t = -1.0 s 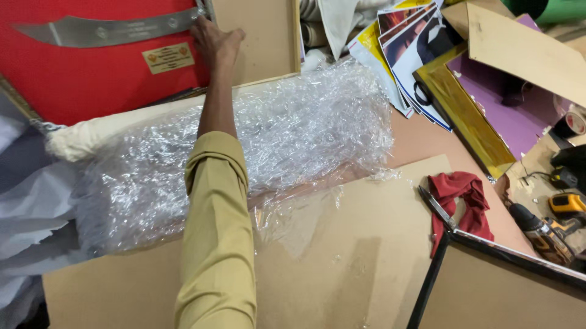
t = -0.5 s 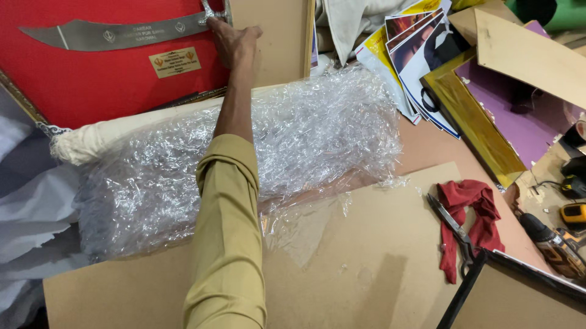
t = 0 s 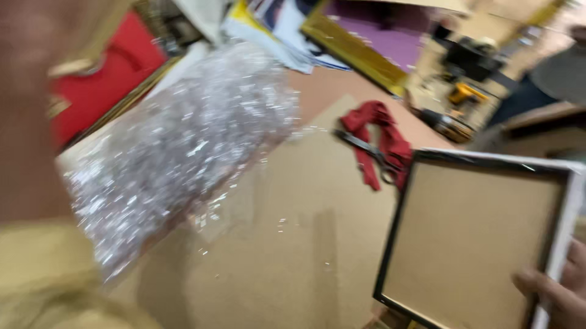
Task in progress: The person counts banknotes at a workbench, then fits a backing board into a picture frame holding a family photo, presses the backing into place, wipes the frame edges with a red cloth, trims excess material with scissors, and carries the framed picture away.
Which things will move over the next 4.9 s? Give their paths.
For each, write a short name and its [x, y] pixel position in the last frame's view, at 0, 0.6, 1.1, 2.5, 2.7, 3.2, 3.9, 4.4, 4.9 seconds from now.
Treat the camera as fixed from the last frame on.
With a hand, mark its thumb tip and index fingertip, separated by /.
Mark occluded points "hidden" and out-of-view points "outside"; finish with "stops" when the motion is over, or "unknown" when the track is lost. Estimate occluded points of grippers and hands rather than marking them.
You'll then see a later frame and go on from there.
gold-edged picture frame with brown backing: [176, 123] [305, 314] outside outside outside outside outside [585, 213] outside
stack of black and white picture frames: [478, 242] [442, 324] outside outside outside outside outside [583, 226] outside
right hand: [491, 255]/[512, 219] [438, 296]/[450, 267] outside/[383, 294] [565, 298]/[531, 269] [577, 301]/[540, 278] outside [577, 201]/outside [550, 230]/[568, 242] unknown

